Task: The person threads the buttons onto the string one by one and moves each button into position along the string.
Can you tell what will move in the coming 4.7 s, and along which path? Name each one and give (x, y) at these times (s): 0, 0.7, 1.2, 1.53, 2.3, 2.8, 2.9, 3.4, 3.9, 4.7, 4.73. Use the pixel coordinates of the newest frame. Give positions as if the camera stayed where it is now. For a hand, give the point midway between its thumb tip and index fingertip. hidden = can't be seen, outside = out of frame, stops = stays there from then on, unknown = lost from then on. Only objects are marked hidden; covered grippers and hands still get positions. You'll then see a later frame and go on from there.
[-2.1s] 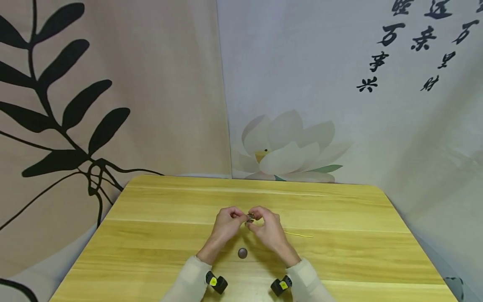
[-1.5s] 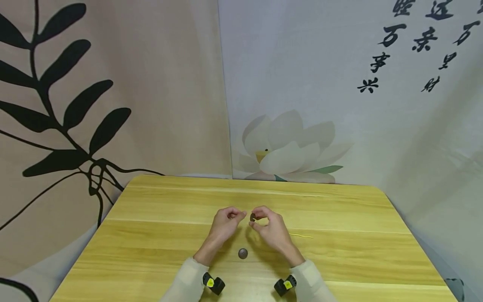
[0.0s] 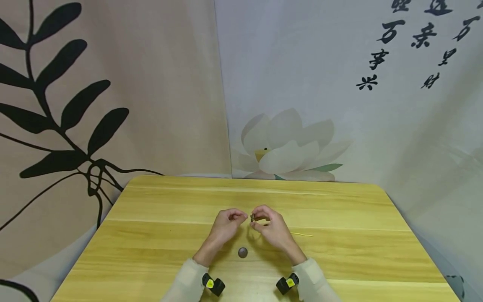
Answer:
dark brown round button: (253, 218) (253, 220) (254, 219) (255, 219) (258, 219) (259, 221) (260, 221) (263, 223) (265, 224) stops
left hand: (242, 216) (241, 215) (239, 214) (238, 213) (233, 211) stops
right hand: (247, 219) (247, 221) (249, 221) (250, 221) (252, 221) (254, 222) (255, 223) (258, 224) (260, 225) (263, 228) (263, 228)

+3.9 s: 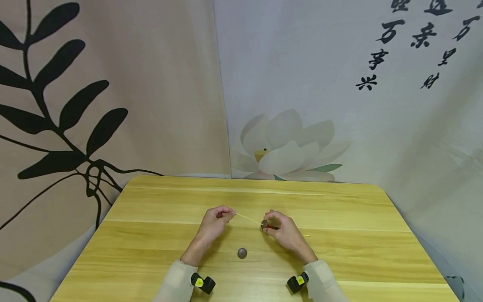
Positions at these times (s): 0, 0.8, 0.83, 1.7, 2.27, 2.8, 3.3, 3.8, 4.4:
left hand: (230, 213) (230, 213) (230, 213) (233, 216) (238, 216) stops
right hand: (259, 226) (262, 229) (262, 229) (260, 227) (246, 219) (241, 220) (244, 220) (245, 219) (247, 218)

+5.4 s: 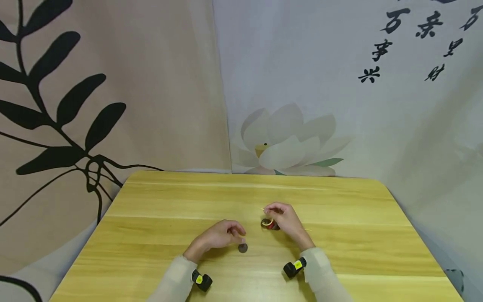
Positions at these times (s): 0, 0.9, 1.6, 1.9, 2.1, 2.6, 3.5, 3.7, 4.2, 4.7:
dark brown round button: (242, 247) (243, 247) (243, 247) (243, 248) (243, 246) (243, 242) (243, 227) (241, 219) (240, 211) (244, 211)
left hand: (241, 237) (241, 243) (240, 246) (238, 246) (238, 246) (238, 241) (237, 226) (234, 219) (234, 212) (238, 212)

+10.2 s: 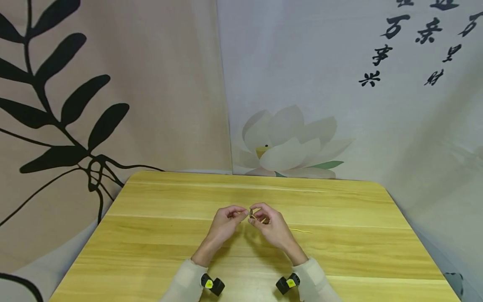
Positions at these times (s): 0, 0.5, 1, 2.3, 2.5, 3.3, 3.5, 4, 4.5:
dark brown round button: (251, 214) (251, 213) (252, 214) (256, 214) (257, 214) (260, 216) (261, 218) (262, 221) (263, 222)
thin yellow string: (262, 221) (262, 220) (262, 221) (251, 213) (251, 213) (252, 215) stops
left hand: (244, 212) (244, 214) (244, 214) (236, 210) (236, 210) (231, 210) (230, 211) stops
right hand: (245, 214) (244, 213) (245, 214) (251, 217) (251, 216) (255, 218) (255, 219) (256, 222) (258, 222)

